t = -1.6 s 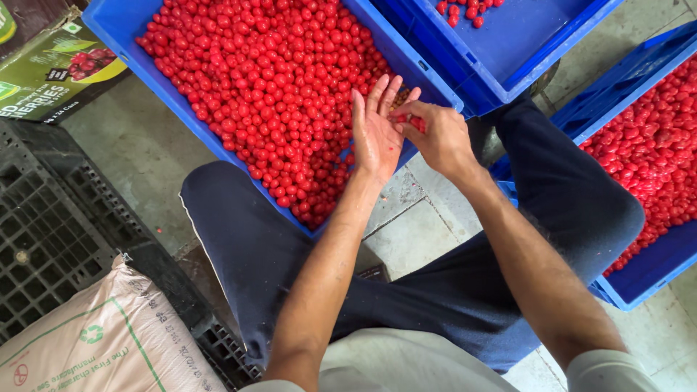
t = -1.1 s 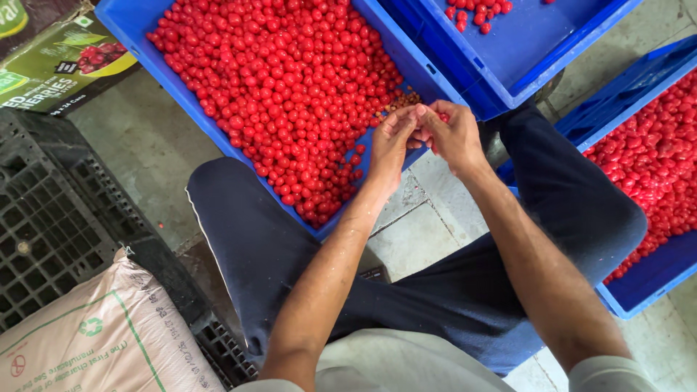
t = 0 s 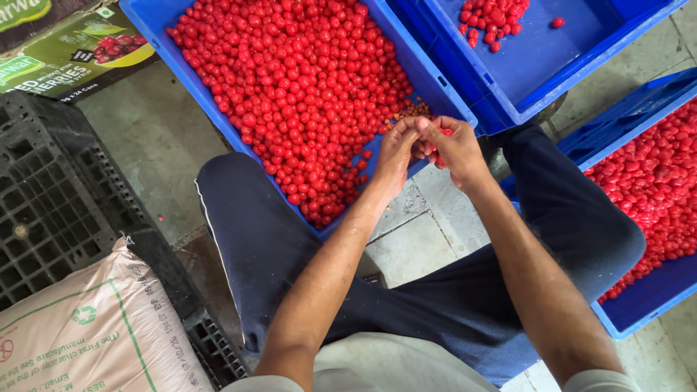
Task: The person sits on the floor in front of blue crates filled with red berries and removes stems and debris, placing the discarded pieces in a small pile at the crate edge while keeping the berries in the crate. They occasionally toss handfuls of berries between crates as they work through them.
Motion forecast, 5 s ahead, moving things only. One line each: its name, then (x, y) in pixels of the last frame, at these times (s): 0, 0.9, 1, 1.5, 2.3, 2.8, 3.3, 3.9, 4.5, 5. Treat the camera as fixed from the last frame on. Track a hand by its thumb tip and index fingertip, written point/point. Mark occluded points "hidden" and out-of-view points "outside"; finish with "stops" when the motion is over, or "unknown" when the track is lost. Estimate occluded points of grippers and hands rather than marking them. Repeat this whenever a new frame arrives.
handful of red berries: (437, 147) (441, 149) (444, 148) (482, 105) hidden hidden hidden hidden hidden hidden
left hand: (420, 122)/(426, 128) (411, 120)/(423, 119) (414, 121)/(427, 116) (435, 142)/(433, 136) (338, 157)/(342, 149) (339, 153)/(348, 148) (343, 154)/(351, 151) (343, 151)/(352, 150) (338, 151)/(348, 149) (344, 146)/(348, 143)
right hand: (426, 119)/(428, 138) (434, 123)/(426, 130) (438, 118)/(430, 130) (505, 70)/(488, 80) (386, 143)/(387, 131) (355, 163)/(376, 136) (350, 153)/(380, 129) (343, 194)/(338, 180) (350, 179)/(354, 177) (363, 142)/(364, 143)

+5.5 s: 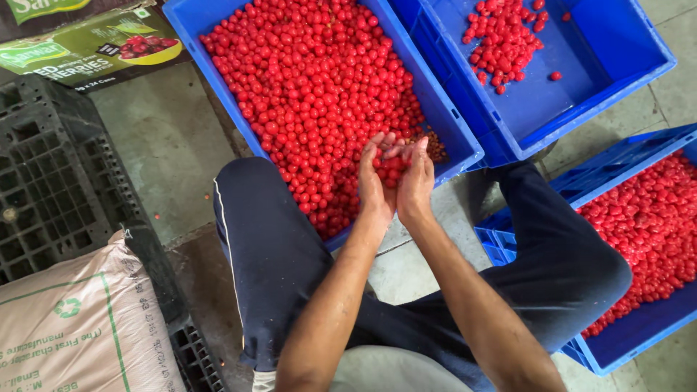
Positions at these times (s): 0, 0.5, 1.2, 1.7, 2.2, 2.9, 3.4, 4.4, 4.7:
handful of red berries: (391, 169) (392, 169) (422, 174) (427, 169) (419, 176) (424, 172) (426, 175) (408, 162) (416, 170)
left hand: (371, 147)/(382, 136) (378, 149)/(389, 143) (427, 155)/(433, 153) (426, 152)/(432, 151) (419, 145)/(438, 142) (431, 155)/(437, 152) (429, 146)/(435, 156) (401, 141)/(418, 136) (420, 148)/(430, 144)
right hand: (429, 140)/(407, 158) (438, 131)/(431, 140) (437, 150)/(432, 169) (442, 156)/(435, 160) (424, 158)/(419, 159) (441, 152)/(436, 166) (440, 149)/(435, 167) (440, 146)/(435, 156) (442, 145)/(438, 162)

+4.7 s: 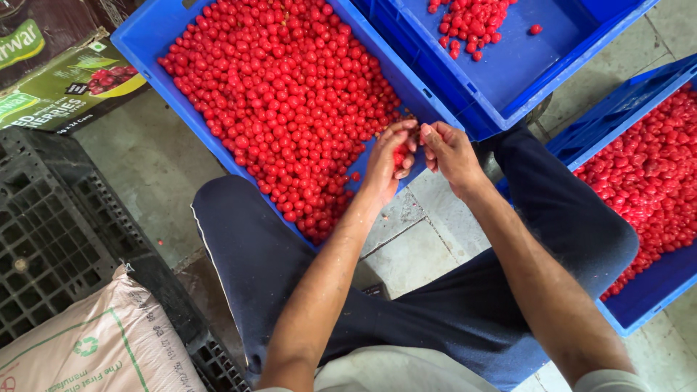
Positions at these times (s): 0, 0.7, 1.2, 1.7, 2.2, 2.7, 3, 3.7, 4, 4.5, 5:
handful of red berries: (402, 156) (420, 147) (420, 148) (417, 147) (410, 153) (419, 157) (428, 149) (411, 148) (415, 151) (419, 146) (425, 147)
left hand: (402, 133)/(413, 126) (416, 133)/(424, 128) (418, 136)/(424, 130) (403, 131)/(420, 121) (409, 128)/(422, 113) (418, 132)/(426, 131) (417, 132)/(427, 128) (405, 130)/(418, 123) (407, 128)/(420, 123) (417, 134)/(426, 131) (418, 134)/(423, 131)
right hand: (424, 126)/(423, 144) (429, 127)/(426, 140) (431, 123)/(427, 138) (436, 123)/(431, 137) (420, 133)/(415, 136) (428, 128)/(425, 145) (433, 129)/(427, 142) (420, 140)/(416, 132) (411, 140)/(411, 135) (425, 130)/(426, 143) (430, 132)/(428, 144)

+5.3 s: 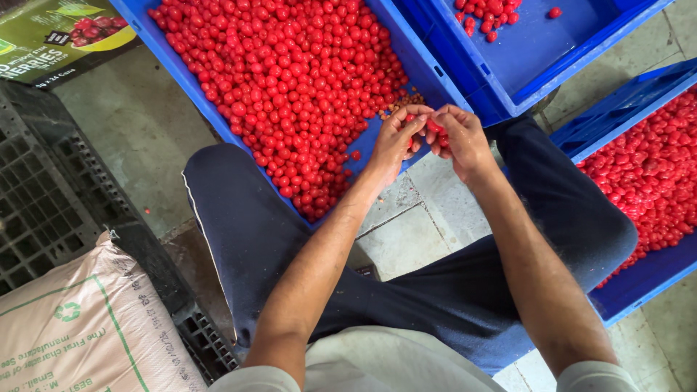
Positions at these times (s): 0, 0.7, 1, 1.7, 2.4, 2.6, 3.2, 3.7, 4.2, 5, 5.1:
handful of red berries: (430, 133) (427, 136) (425, 133) (400, 132) (428, 130) (426, 132) (422, 133) (416, 136) (422, 131) (429, 132) (430, 132)
left hand: (423, 118)/(429, 115) (413, 114)/(429, 105) (405, 114)/(426, 104) (393, 108)/(401, 99) (425, 118)/(430, 116) (425, 123)/(429, 115) (402, 116)/(416, 102) (409, 108)/(413, 95) (422, 116)/(430, 113) stops
right hand: (436, 114)/(433, 124) (439, 110)/(435, 120) (444, 100)/(437, 118) (428, 109)/(429, 125) (440, 105)/(431, 131) (432, 108)/(433, 126) (444, 98)/(442, 118) (424, 114)/(422, 125) (431, 110)/(428, 126) (435, 113)/(433, 126) (437, 111)/(434, 120)

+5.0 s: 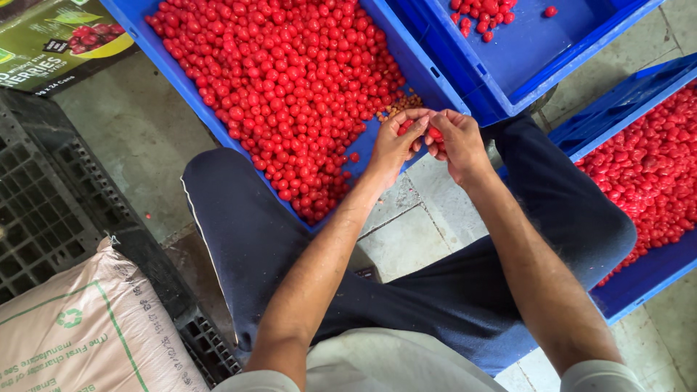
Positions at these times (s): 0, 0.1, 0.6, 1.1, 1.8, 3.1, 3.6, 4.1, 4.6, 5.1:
handful of red berries: (427, 133) (429, 132) (423, 133) (427, 135) (430, 136) (434, 137) (431, 140) (441, 126) (434, 145) (434, 138)
left hand: (425, 120)/(431, 116) (424, 118)/(430, 115) (405, 107)/(418, 94) (418, 117)/(425, 115) (419, 118)/(424, 114) (401, 113)/(410, 105) (417, 119)/(424, 114) (408, 122)/(416, 104) (422, 134)/(425, 91) (417, 121)/(426, 116)
right hand: (433, 113)/(431, 127) (435, 111)/(431, 121) (420, 122)/(416, 116) (426, 111)/(426, 128) (434, 114)/(428, 122) (421, 115)/(421, 125) (428, 114)/(428, 124) (454, 102)/(437, 112) (428, 113)/(422, 134) (430, 110)/(425, 129)

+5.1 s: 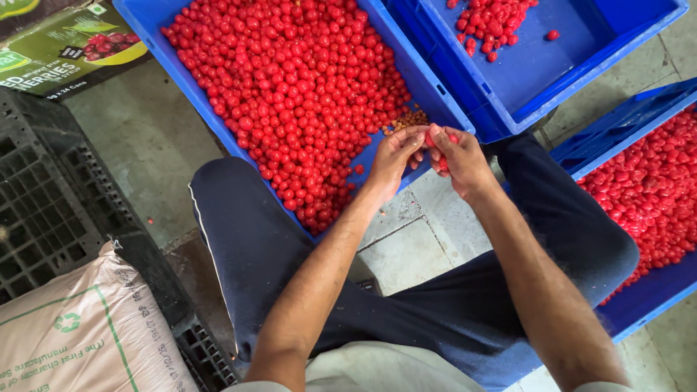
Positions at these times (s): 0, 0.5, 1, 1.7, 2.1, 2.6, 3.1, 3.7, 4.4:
handful of red berries: (438, 152) (440, 156) (442, 159) (443, 156) (439, 153) (446, 151) (471, 131) hidden hidden
left hand: (421, 136)/(430, 131) (428, 135)/(428, 135) (419, 142)/(423, 109) (426, 139)/(433, 134) (419, 138)/(425, 128) (418, 137)/(424, 129) (408, 154)/(410, 147) (429, 164)/(420, 158) (333, 173)/(333, 166)
right hand: (435, 125)/(430, 143) (439, 134)/(429, 139) (435, 129)/(428, 149) (436, 130)/(433, 142) (438, 126)/(429, 137) (439, 128)/(433, 131) (496, 101)/(467, 111) (577, 38)/(562, 39) (365, 164)/(374, 130)

